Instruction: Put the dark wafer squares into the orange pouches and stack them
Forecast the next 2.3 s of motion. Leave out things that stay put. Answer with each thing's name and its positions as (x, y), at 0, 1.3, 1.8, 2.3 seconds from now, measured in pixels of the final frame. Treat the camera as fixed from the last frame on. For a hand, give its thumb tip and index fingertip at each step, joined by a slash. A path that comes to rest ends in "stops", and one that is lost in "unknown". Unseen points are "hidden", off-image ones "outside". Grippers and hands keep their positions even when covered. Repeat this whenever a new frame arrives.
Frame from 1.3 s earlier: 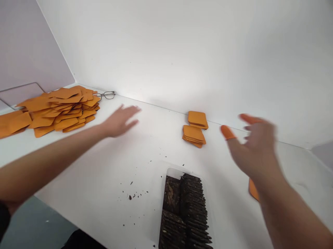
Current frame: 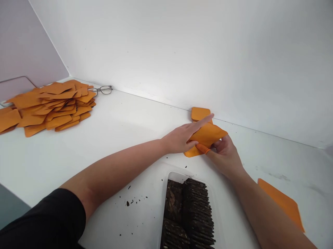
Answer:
left hand: (199, 142)/(213, 114) (204, 138)/(199, 138) (203, 140)/(200, 133) (199, 144)/(194, 136)
right hand: (197, 143)/(207, 128) (201, 142)/(221, 124) (202, 143)/(215, 127) (206, 142)/(220, 127)

